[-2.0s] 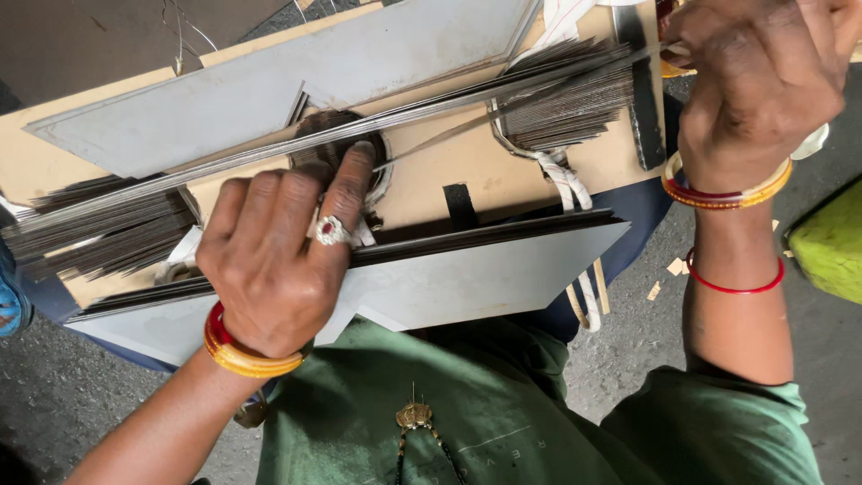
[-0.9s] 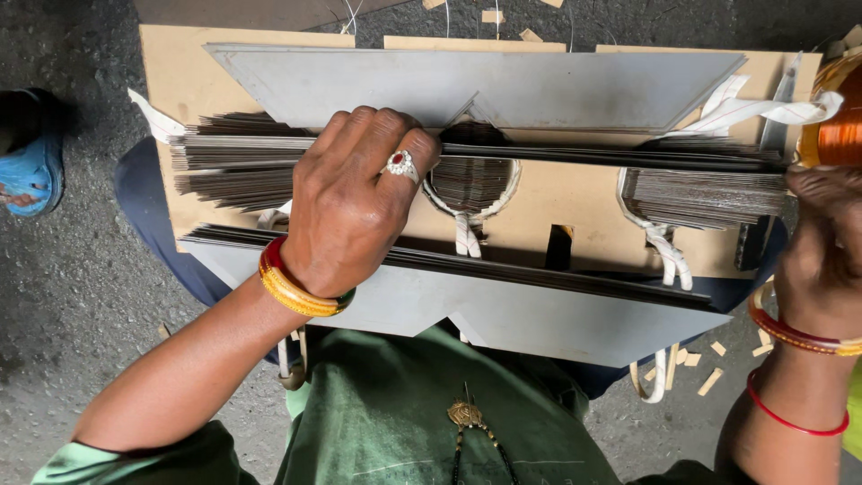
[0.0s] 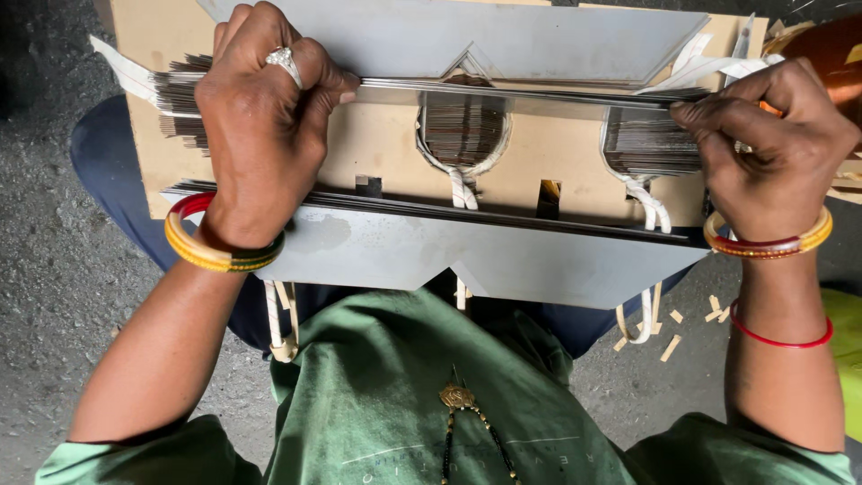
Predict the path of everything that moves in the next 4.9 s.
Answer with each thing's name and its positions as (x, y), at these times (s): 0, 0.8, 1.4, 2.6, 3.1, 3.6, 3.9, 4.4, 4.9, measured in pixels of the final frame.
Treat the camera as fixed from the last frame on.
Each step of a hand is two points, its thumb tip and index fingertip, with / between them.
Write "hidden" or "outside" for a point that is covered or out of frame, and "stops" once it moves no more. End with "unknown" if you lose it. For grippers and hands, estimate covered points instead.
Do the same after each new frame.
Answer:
thin grey notched steel sheet: (448, 245) (448, 245) (448, 245) (436, 230) (397, 108) (398, 111) (418, 91) (439, 102) (436, 99)
left hand: (345, 92)/(329, 91) (320, 103)/(323, 93) (423, 265)/(428, 170) (250, 217)/(245, 197) (104, 85)/(71, 75) (80, 79)/(64, 79) (89, 103)/(82, 101) (135, 128)/(122, 137) (150, 119)/(144, 119)
right hand: (715, 137)/(697, 119) (684, 128)/(674, 127) (518, 257)/(533, 196) (547, 244)/(559, 225) (528, 141)/(539, 133) (509, 141)/(521, 123) (519, 110)/(538, 95) (533, 108)/(551, 108) (553, 105)/(545, 102)

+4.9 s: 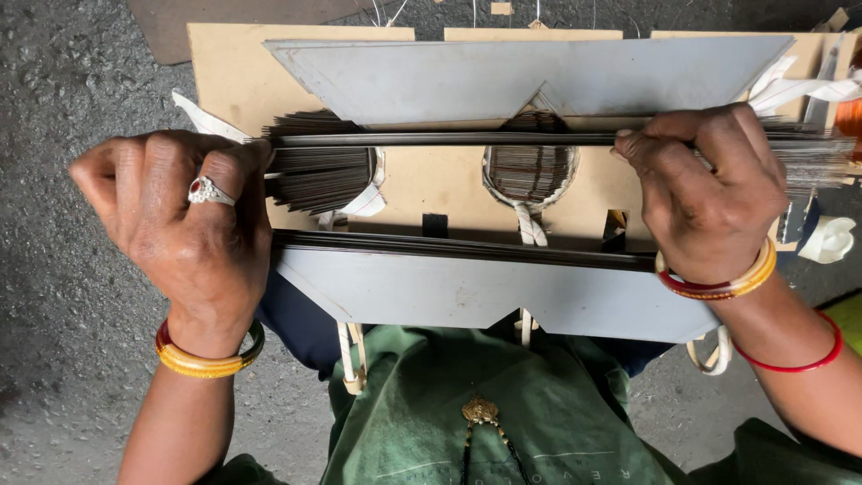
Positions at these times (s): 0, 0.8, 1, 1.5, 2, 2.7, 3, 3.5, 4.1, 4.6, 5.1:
thin grey notched steel sheet: (519, 286) (519, 286) (519, 286) (519, 286) (522, 282) (538, 295) (584, 242) (616, 151) (608, 154) (598, 146) (549, 138)
left hand: (244, 174)/(241, 176) (325, 164)/(327, 152) (331, 174)/(335, 151) (458, 284)/(457, 210) (497, 325)/(493, 252) (488, 297)/(511, 278) (521, 254)/(561, 227) (582, 176)/(640, 144) (558, 175)/(615, 148) (577, 168)/(620, 146) (543, 148)/(557, 135)
right hand: (639, 141)/(633, 140) (680, 157)/(653, 153) (673, 153)/(652, 154) (589, 258)/(600, 215) (539, 326)/(560, 254) (637, 305)/(657, 287) (860, 224)/(832, 226) outside outside outside (855, 157)/(850, 166)

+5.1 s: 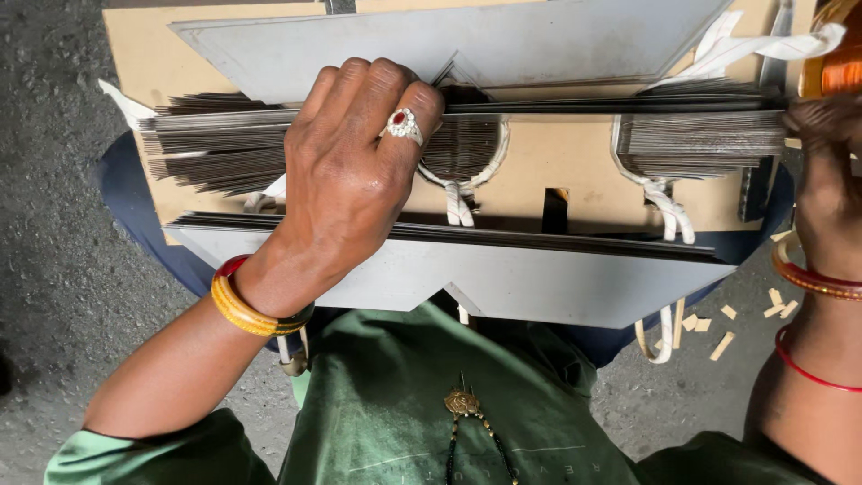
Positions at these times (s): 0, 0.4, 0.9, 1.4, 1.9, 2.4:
thin grey notched steel sheet: (461, 110) (463, 113) (453, 108) (450, 109) (450, 106) (437, 111)
left hand: (421, 117)/(423, 102) (409, 131)/(416, 115) (314, 120)/(309, 117) (296, 121)/(292, 127) (279, 135)/(288, 128) (296, 140)/(296, 117)
right hand: (806, 122)/(800, 132) (799, 123)/(796, 134) (782, 123)/(770, 124) (765, 125)/(740, 120) (766, 145)/(727, 122) (724, 136)/(714, 131)

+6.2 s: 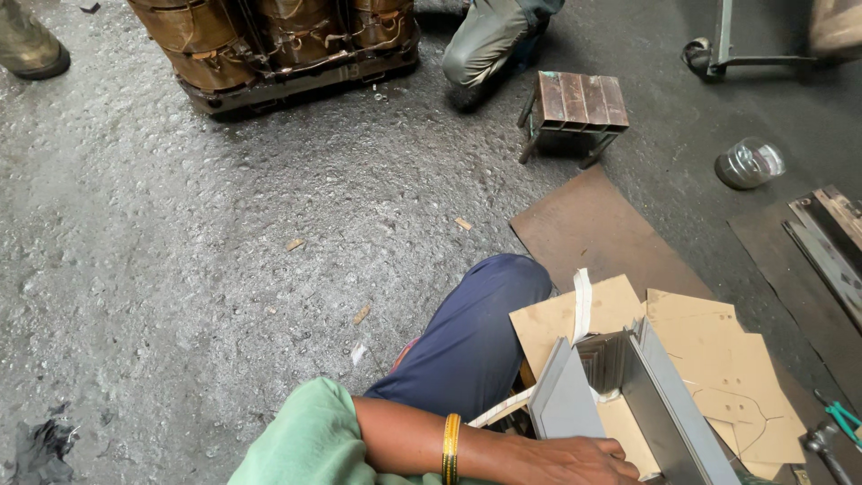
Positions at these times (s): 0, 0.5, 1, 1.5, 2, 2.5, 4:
thin grey notched steel sheet: (570, 411) (570, 411) (570, 411) outside (708, 477) outside outside

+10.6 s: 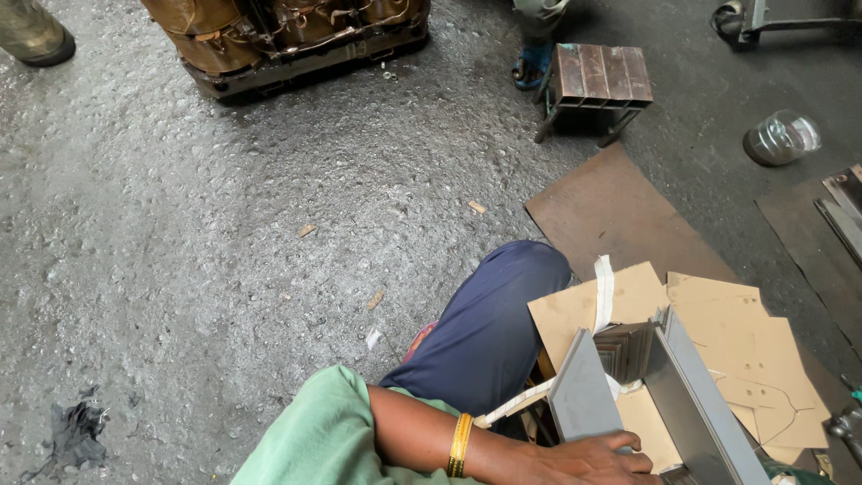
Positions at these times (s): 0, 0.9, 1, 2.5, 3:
thin grey notched steel sheet: (589, 404) (589, 404) (589, 404) outside outside

